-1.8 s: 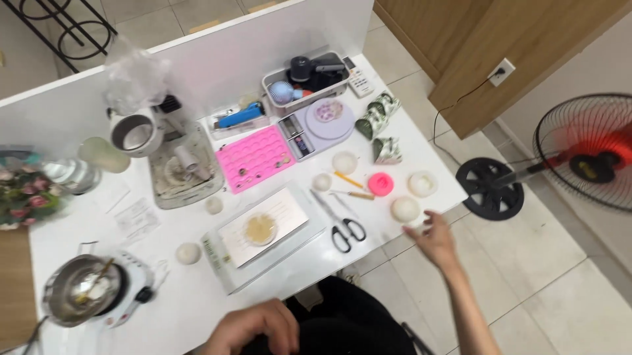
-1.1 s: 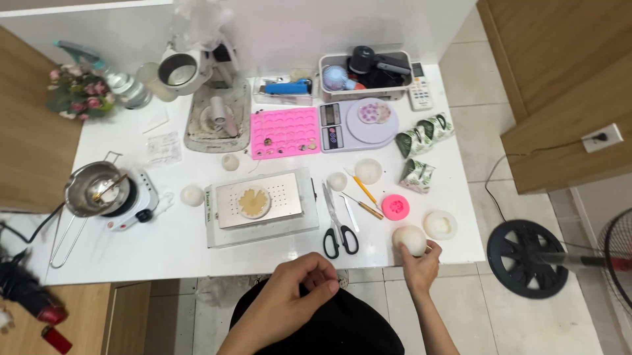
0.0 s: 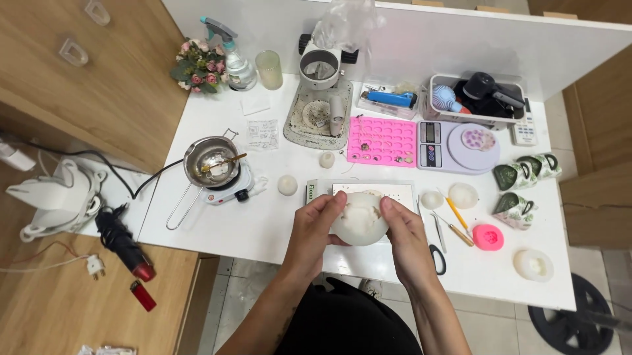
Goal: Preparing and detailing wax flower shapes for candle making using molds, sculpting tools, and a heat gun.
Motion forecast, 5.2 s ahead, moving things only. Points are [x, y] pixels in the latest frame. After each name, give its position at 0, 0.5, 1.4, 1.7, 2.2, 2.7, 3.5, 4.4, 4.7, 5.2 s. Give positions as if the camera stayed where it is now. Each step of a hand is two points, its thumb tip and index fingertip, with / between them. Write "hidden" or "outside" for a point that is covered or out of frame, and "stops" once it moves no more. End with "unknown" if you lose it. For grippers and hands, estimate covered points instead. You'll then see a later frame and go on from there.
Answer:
round translucent silicone mold: [358, 221] [319, 225] [274, 213] [256, 213] [237, 212] [230, 210] [237, 210] [241, 186] [243, 180] [262, 237]
white wax flower: [359, 213] hidden hidden hidden [241, 210] [235, 207] [242, 204] [237, 206] [236, 205] [206, 193]
left hand: [339, 195]/[352, 208] [320, 202]/[323, 209] [266, 203]/[281, 207] [242, 196]/[260, 207] [217, 187]/[249, 200] [215, 181]/[250, 190] [227, 186]/[250, 194] [226, 179]/[259, 182] [228, 172]/[262, 182] [183, 171]/[224, 173]
right hand: [386, 201]/[361, 203] [339, 208]/[335, 208] [287, 202]/[285, 201] [276, 202]/[264, 204] [267, 197]/[248, 203] [259, 202]/[244, 205] [255, 203]/[248, 206] [251, 195]/[258, 181] [243, 193]/[261, 176] [271, 229]/[275, 229]

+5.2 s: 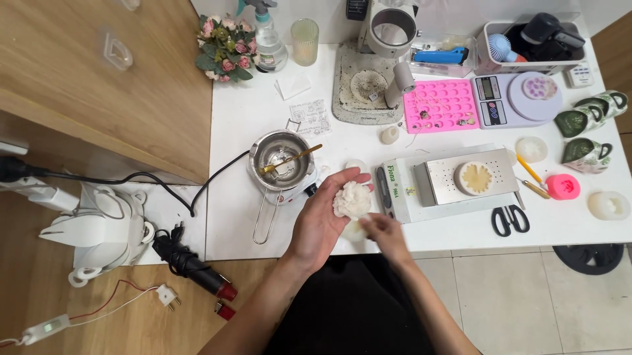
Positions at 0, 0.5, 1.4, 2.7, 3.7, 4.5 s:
round translucent silicone mold: [355, 230] [357, 217] stops
white wax flower: [352, 200] [363, 185] [375, 187] [386, 191] [383, 201] [385, 207]
left hand: [326, 180]/[357, 172] [348, 176]/[364, 155] [352, 172]/[375, 157] [370, 172]/[394, 168] [376, 202]/[383, 175] [378, 207]/[387, 185]
right hand: [364, 219]/[362, 218] [398, 191]/[372, 184] [394, 192]/[386, 181] [404, 183]/[397, 180] [396, 203]/[391, 182] [404, 195]/[395, 183]

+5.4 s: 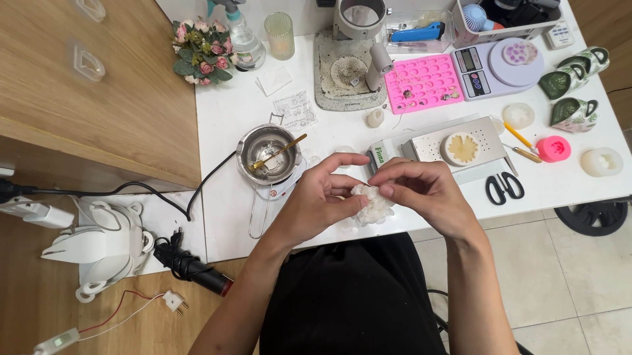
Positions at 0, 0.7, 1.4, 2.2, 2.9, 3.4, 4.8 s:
white wax flower: [372, 203] [371, 206] [359, 172] [374, 167] [367, 166] [376, 136] [385, 117]
left hand: [365, 202]/[367, 162] [369, 205]/[374, 165] [352, 174]/[358, 151] [356, 162]/[365, 150] [350, 167]/[359, 147] [357, 134]/[366, 120] [369, 118]/[382, 102]
right hand: [385, 191]/[376, 183] [381, 189]/[375, 187] [395, 167]/[379, 160] [393, 171]/[387, 155] [488, 167]/[489, 160] [549, 141]/[547, 131] [568, 159]/[581, 145]

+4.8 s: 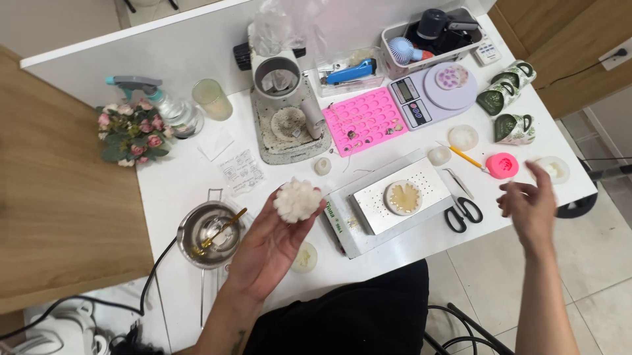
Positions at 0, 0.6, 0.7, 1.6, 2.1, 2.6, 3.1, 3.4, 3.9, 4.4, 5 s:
white wax flower: [297, 200] [289, 228] [288, 234] [283, 242] [283, 242] [280, 238] [283, 237] [279, 235] [280, 236] [278, 237] [283, 249]
wooden-handled needle tool: hidden [371, 288] [360, 291] [351, 285] [347, 282] [349, 283] [350, 285] [347, 295] [344, 299] [344, 306] [336, 313]
left hand: [278, 207]/[294, 183] [258, 231]/[281, 196] [255, 235]/[281, 199] [248, 239]/[275, 201] [250, 240]/[275, 202] [243, 234]/[276, 203] [247, 236]/[277, 201] [246, 235]/[273, 199] [248, 241]/[270, 201] [246, 239]/[271, 201] [244, 240]/[282, 210]
right hand: [509, 186]/[519, 170] [396, 266]/[357, 255] [371, 263]/[341, 262] [358, 249]/[338, 259] [356, 247]/[334, 256] [361, 249]/[340, 255] [360, 250]/[344, 253] [357, 255]/[339, 256] [345, 261]/[334, 258] [349, 266]/[339, 263] [341, 272]/[330, 275]

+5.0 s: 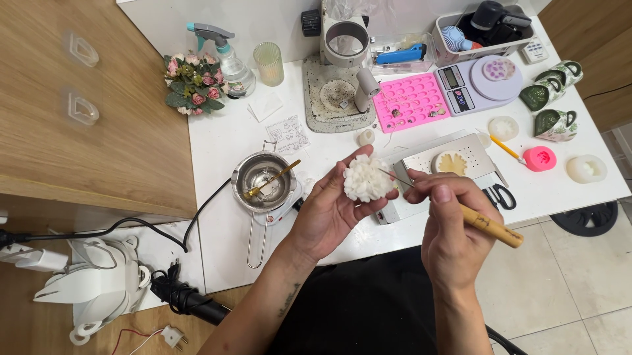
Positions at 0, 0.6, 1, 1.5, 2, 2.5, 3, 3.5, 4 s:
white wax flower: [368, 178] [372, 184] [372, 180] [371, 176] [371, 178] [368, 179] [372, 180] [376, 186] [376, 195]
wooden-handled needle tool: [452, 207] [455, 207] [462, 208] [465, 210] [461, 206] [451, 197] [452, 195] [459, 195] [466, 195]
left hand: [337, 165]/[368, 146] [341, 164]/[379, 154] [341, 166]/[374, 150] [342, 165]/[370, 145] [342, 168]/[368, 144] [341, 170]/[364, 145] [348, 174]/[367, 144] [348, 172]/[380, 155] [355, 177]/[387, 171]
right hand: [442, 188]/[425, 194] [445, 189]/[426, 194] [456, 189]/[441, 190] [460, 190]/[443, 191] [459, 186]/[442, 189] [461, 180]/[439, 184] [461, 180]/[439, 183] [466, 178]/[444, 185] [461, 175]/[447, 184]

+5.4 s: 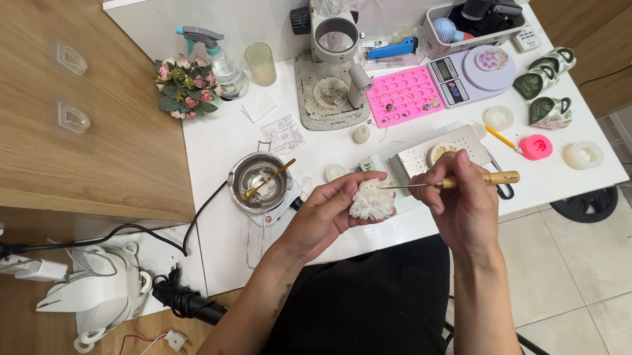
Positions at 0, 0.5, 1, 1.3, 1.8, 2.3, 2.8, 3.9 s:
white wax flower: [372, 200] [370, 194] [373, 191] [371, 189] [373, 190] [367, 181] [361, 189] [365, 184]
wooden-handled needle tool: [452, 182] [456, 180] [453, 184] [453, 186] [451, 186] [427, 179] [405, 179] [403, 173]
left hand: [352, 182]/[383, 176] [347, 177]/[378, 170] [349, 178]/[375, 164] [347, 177]/[374, 162] [348, 178]/[374, 165] [337, 166]/[370, 156] [344, 175]/[364, 165] [341, 171]/[362, 157]
right hand: [468, 153]/[437, 180] [478, 152]/[445, 177] [467, 161]/[440, 179] [466, 163]/[439, 181] [462, 161]/[436, 179] [408, 172]/[398, 162] [377, 181]/[378, 167] [388, 178]/[385, 157]

